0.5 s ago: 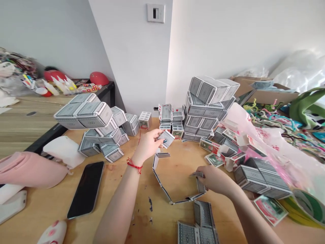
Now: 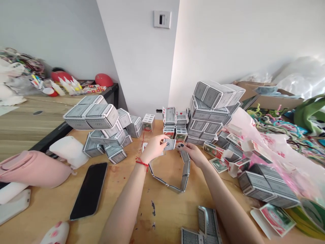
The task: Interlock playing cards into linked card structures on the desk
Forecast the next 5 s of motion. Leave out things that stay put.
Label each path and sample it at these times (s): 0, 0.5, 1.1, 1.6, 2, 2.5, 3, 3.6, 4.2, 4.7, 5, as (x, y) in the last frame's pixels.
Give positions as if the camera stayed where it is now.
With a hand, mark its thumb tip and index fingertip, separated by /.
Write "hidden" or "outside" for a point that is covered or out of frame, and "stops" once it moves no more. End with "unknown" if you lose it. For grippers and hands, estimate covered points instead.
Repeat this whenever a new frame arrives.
folded playing card: (170, 144) (171, 147) (171, 150) (172, 148) (173, 149) (172, 149) (174, 148) (175, 148) (176, 149) (174, 144) (173, 143)
curved chain of linked playing cards: (176, 188) (181, 196) (180, 201) (182, 201) (182, 201) (183, 200) (183, 201) (183, 201) (184, 203) (185, 195) (186, 195)
left hand: (167, 144)/(170, 140) (168, 145)/(169, 143) (169, 149)/(170, 146) (167, 148)/(169, 147) (167, 148)/(169, 148) (167, 149)/(169, 148) (170, 148)/(171, 147) (171, 147)/(172, 146) (172, 147)/(175, 146) (171, 143)/(174, 142) (169, 142)/(173, 140)
right hand: (182, 146)/(180, 148) (184, 146)/(179, 150) (184, 147)/(182, 152) (184, 146)/(180, 153) (185, 146)/(181, 152) (184, 145)/(183, 152) (184, 145)/(181, 153) (183, 146)/(181, 154) (183, 147)/(182, 156) (185, 146)/(178, 144) (184, 146)/(178, 148)

